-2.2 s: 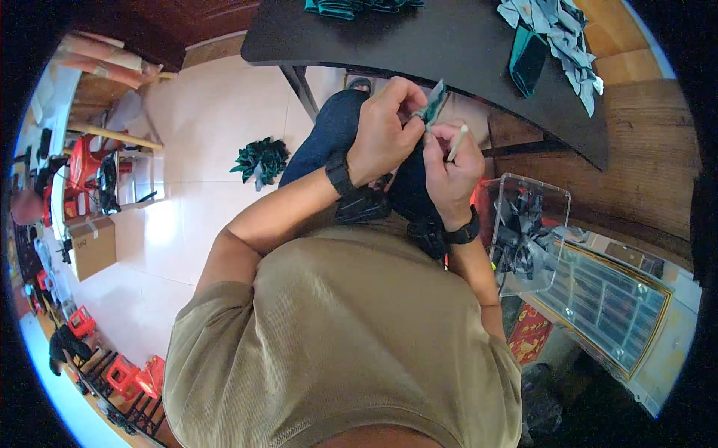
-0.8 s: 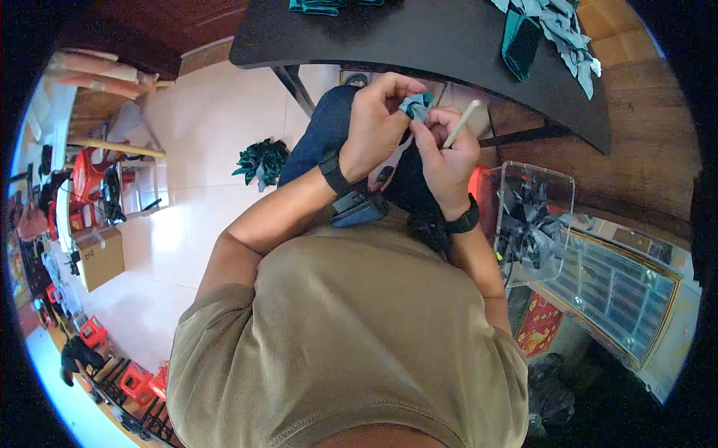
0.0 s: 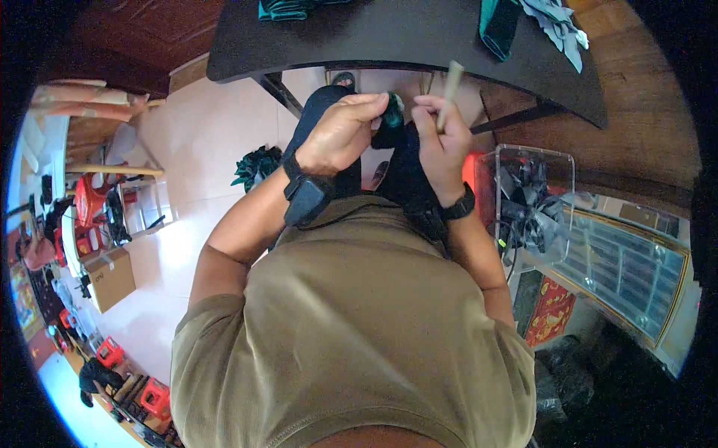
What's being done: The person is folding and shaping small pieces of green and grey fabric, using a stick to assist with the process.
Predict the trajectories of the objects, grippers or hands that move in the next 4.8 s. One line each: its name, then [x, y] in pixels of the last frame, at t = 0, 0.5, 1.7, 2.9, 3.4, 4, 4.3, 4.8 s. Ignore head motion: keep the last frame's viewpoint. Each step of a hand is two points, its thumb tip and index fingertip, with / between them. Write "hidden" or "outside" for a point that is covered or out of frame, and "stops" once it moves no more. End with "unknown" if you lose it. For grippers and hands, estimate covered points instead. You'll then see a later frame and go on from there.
wooden stick: [447, 103] [454, 112] [412, 126] [415, 144] [422, 148] [422, 145] [425, 146] [413, 136]
green velvet fabric sleeve with grey backing: [390, 119] [397, 123] [349, 95] [351, 105] [348, 104] [346, 99] [353, 103] [365, 109]
left hand: [385, 95]/[395, 103] [389, 114]/[392, 96] [326, 68]/[368, 61] [328, 74]/[374, 56] [320, 71]/[369, 51] [316, 65]/[365, 42] unknown
right hand: [409, 110]/[419, 106] [414, 106]/[417, 106] [426, 138]/[432, 148] [420, 149]/[434, 163] [424, 152]/[438, 165] [426, 150]/[440, 165] [427, 152]/[442, 165] [419, 142]/[429, 156]

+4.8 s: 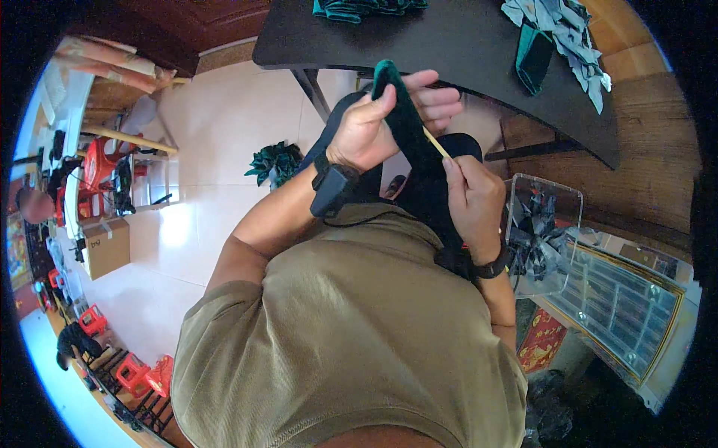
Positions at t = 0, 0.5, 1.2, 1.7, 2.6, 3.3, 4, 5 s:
wooden stick: [444, 153] [440, 145] [454, 145] [464, 145] hidden hidden [445, 180] [475, 130]
green velvet fabric sleeve with grey backing: [406, 121] [416, 125] [421, 131] [437, 126] [437, 125] [443, 127] [432, 133] [459, 106]
left hand: [388, 82]/[432, 72] [425, 105]/[434, 106] [437, 90]/[439, 94] [439, 104]/[437, 112] [427, 99]/[429, 95] [433, 101]/[438, 95] [436, 110]/[433, 105] [446, 153]/[452, 111]
right hand: [449, 160]/[456, 174] [441, 155]/[441, 163] [442, 153]/[442, 160] [450, 157]/[448, 161] [453, 151]/[446, 155] [459, 154]/[464, 154] [452, 159]/[442, 173] [470, 134]/[468, 138]

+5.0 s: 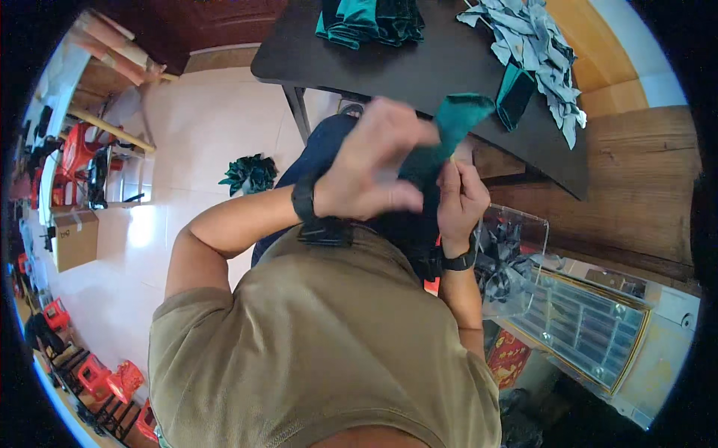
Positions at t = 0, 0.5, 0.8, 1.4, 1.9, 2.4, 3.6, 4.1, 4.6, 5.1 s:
wooden stick: [452, 160] hidden hidden hidden [440, 181] hidden [420, 206] [424, 206] stops
green velvet fabric sleeve with grey backing: [440, 137] [440, 149] [438, 153] [433, 153] [431, 153] [432, 151] [445, 161] [440, 155] stops
left hand: [428, 182]/[437, 143] [442, 139]/[435, 137] [439, 143]/[428, 140] [443, 120]/[439, 128] [441, 115]/[438, 125] [450, 118]/[448, 117] [461, 139]/[453, 139] [455, 119]/[459, 119] [455, 133]/[452, 135] [450, 125]/[453, 122]
right hand: [448, 164]/[445, 167] [439, 174]/[434, 176] [438, 178]/[430, 183] [436, 178]/[425, 185] [446, 175]/[426, 187] [431, 173]/[418, 180] [443, 183]/[422, 206] [435, 176]/[426, 179] [442, 179]/[420, 193] [433, 179]/[426, 182]

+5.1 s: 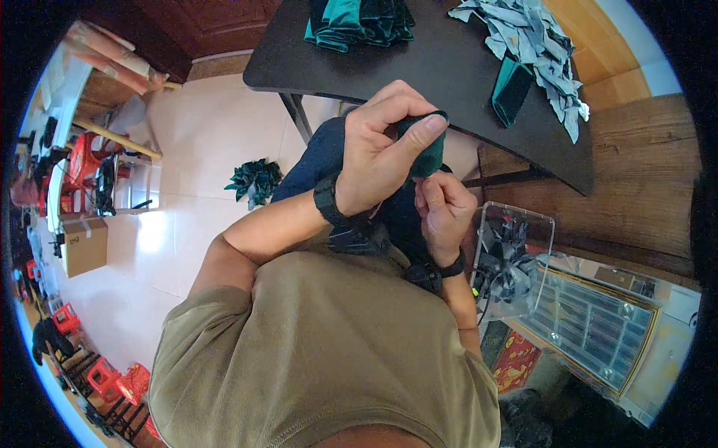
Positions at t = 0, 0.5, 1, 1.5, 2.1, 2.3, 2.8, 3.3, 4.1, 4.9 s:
wooden stick: [420, 207] [418, 206] [463, 194] [483, 123] [476, 124] [476, 124] [471, 115] [435, 96] [468, 112] [460, 120]
green velvet fabric sleeve with grey backing: [426, 157] [428, 164] [402, 142] [408, 157] [398, 156] [403, 160] [388, 159] [380, 166] stops
left hand: [436, 124]/[439, 121] [440, 143]/[431, 144] [420, 108]/[427, 101] [430, 151]/[425, 117] [417, 137]/[410, 138] [416, 136]/[406, 139] [403, 105]/[408, 114] [408, 128]/[416, 156] [397, 141]/[401, 129] [398, 150]/[390, 137]
right hand: [427, 180]/[420, 183] [432, 184]/[412, 200] [444, 215]/[446, 217] [438, 143]/[442, 137] [444, 127]/[439, 125] [445, 132]/[440, 133] [422, 131]/[430, 125] [414, 125]/[417, 119] [417, 130]/[424, 124] [404, 145]/[414, 137]

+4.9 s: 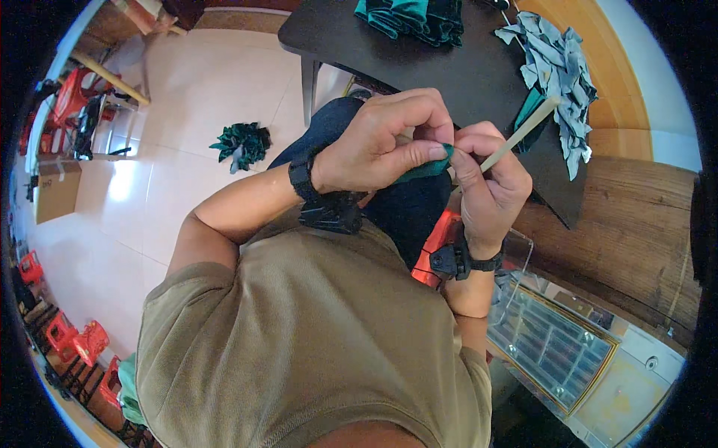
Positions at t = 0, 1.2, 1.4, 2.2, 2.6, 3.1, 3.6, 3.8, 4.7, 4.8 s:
wooden stick: [506, 147] [506, 151] [505, 146] [540, 131] [536, 35] outside outside [548, 41] [626, 109] [606, 105]
green velvet fabric sleeve with grey backing: [424, 168] [423, 159] [423, 162] [462, 131] [467, 42] [465, 1] [460, 11] stops
grey fabric sleeve with green lining: hidden hidden hidden hidden hidden hidden hidden hidden [569, 104] [547, 111]
left hand: [445, 158]/[439, 143] [442, 152]/[437, 138] [449, 141]/[445, 133] [411, 145]/[407, 151] [433, 72]/[421, 78] [463, 42]/[435, 31] [433, 47]/[447, 33] [436, 47]/[452, 30] [560, 76]/[563, 70] [547, 107]/[549, 115]
right hand: [447, 153]/[459, 148] [453, 151]/[461, 149] [452, 147]/[461, 143] [527, 114]/[529, 120] [513, 19]/[517, 17] outside outside/[493, 3] [541, 52]/[546, 58] [607, 107]/[600, 106] [596, 103]/[583, 106]

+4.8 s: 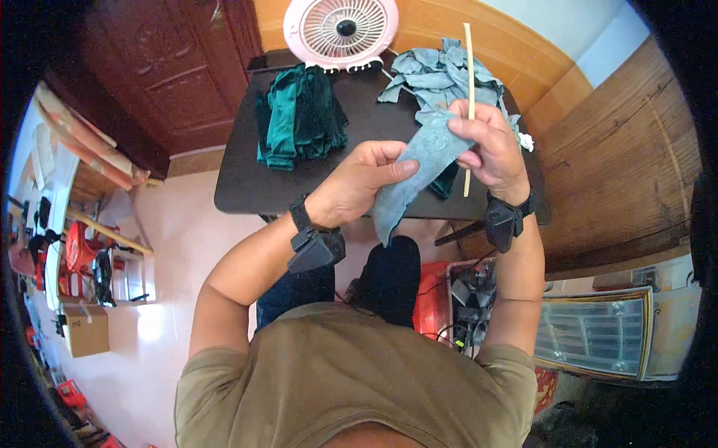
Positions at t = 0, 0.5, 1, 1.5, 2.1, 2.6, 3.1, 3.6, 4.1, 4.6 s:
wooden stick: [471, 110] [410, 197] [404, 199] [372, 211] [397, 205] [394, 220] [392, 223] [399, 223] [405, 231] [386, 235]
grey fabric sleeve with green lining: [417, 166] [371, 186] [379, 204] [373, 210] [372, 211] [367, 217] [369, 217] [367, 228] [371, 233] [362, 234]
left hand: [415, 162]/[426, 165] [375, 177]/[378, 177] [385, 210]/[378, 206] [368, 209]/[368, 203] [371, 212]/[370, 205] [364, 215]/[364, 207] [359, 216]/[368, 197] [358, 225]/[369, 214] [370, 231]/[374, 227] [362, 221]/[359, 212]
right hand: [458, 119]/[452, 130] [381, 204]/[382, 202] [382, 202]/[380, 208] [379, 220]/[382, 219] [379, 215]/[384, 215] [380, 221]/[386, 222] [379, 224]/[384, 221] [385, 228]/[388, 225] [393, 224]/[395, 222] [385, 226]/[387, 223]

